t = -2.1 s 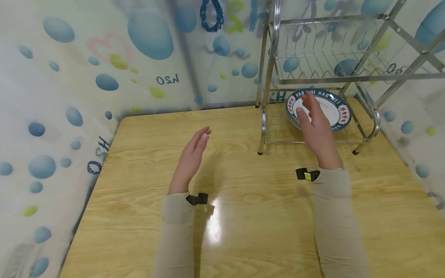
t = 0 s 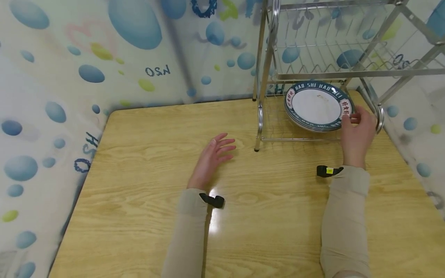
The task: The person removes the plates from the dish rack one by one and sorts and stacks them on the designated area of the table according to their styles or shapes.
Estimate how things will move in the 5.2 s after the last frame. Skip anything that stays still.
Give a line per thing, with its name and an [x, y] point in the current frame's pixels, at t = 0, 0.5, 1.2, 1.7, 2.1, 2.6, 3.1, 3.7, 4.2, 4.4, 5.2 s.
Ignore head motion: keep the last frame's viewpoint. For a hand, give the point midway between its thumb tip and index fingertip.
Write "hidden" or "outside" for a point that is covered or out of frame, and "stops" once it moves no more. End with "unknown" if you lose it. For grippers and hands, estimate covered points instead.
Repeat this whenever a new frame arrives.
stained white plate with teal lettered rim: [319, 105] [319, 105] [318, 106] [321, 108] [321, 109] [316, 111] [314, 114] [306, 122] [297, 127] [295, 130] [281, 139]
left hand: [217, 138] [218, 139] [218, 141] [217, 140] [217, 140] [217, 139] [219, 138] [229, 136] [237, 140] [243, 142] [244, 141]
right hand: [348, 110] [343, 112] [343, 115] [351, 115] [347, 117] [346, 115] [344, 113] [336, 111] [325, 110] [322, 109] [307, 113]

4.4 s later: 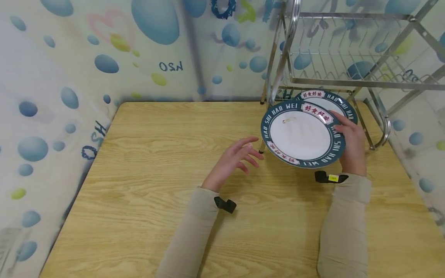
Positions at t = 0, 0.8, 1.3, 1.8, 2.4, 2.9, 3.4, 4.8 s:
stained white plate with teal lettered rim: [304, 134] [290, 141] [285, 142] [282, 143] [283, 142] [280, 142] [279, 142] [271, 138]
left hand: [252, 142] [253, 141] [254, 143] [255, 148] [256, 149] [253, 147] [250, 146] [240, 142]
right hand: [331, 116] [316, 118] [309, 122] [306, 122] [322, 116] [336, 118] [343, 121] [342, 126]

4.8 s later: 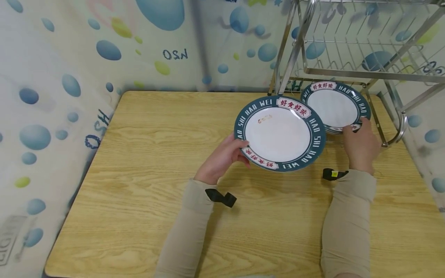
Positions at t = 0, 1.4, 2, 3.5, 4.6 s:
stained white plate with teal lettered rim: [280, 134] [263, 128] [260, 127] [243, 118] [233, 119]
left hand: [247, 136] [232, 131] [228, 129] [214, 125] [207, 127]
right hand: [354, 121] [361, 122] [366, 120] [359, 122] [365, 122]

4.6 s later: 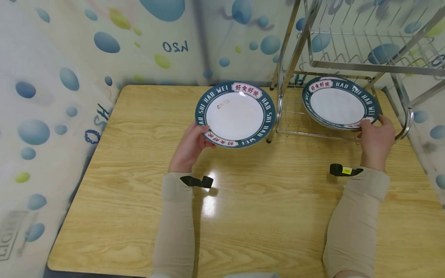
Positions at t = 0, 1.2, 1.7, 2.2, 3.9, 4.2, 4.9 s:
stained white plate with teal lettered rim: [235, 114] [206, 113] [198, 113] [194, 114] [178, 118] [176, 119] [174, 123]
left hand: [208, 123] [183, 124] [176, 126] [173, 126] [161, 131] [159, 131] [158, 134]

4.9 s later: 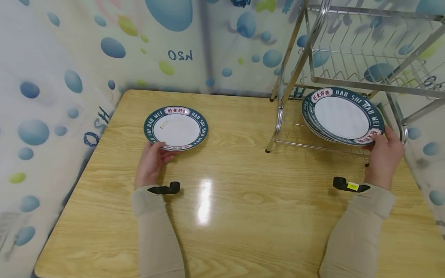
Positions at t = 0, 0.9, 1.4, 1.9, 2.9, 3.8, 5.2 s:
white plate with teal lettered rim: [346, 116] [344, 115] [341, 116] [339, 115] [331, 115] [325, 122] [320, 131]
left hand: [159, 139] [154, 141] [151, 144] [149, 143] [131, 132] [159, 118] [207, 125]
right hand: [374, 128] [375, 125] [374, 125] [373, 123] [365, 120] [361, 122] [353, 130]

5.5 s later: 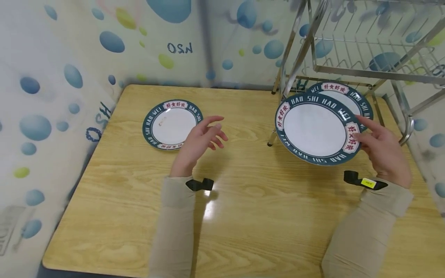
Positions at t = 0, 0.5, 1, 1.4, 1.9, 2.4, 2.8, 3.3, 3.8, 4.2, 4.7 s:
white plate with teal lettered rim: [318, 129] [313, 134] [307, 139] [304, 140] [297, 137] [291, 136] [287, 135] [285, 135] [283, 137] [281, 137] [276, 135]
left hand: [218, 122] [244, 130] [261, 131] [264, 133] [259, 131] [253, 130] [251, 128] [248, 127] [246, 127] [244, 125] [238, 123]
right hand: [351, 124] [344, 125] [339, 125] [334, 125] [331, 124] [325, 123] [322, 122] [319, 124] stops

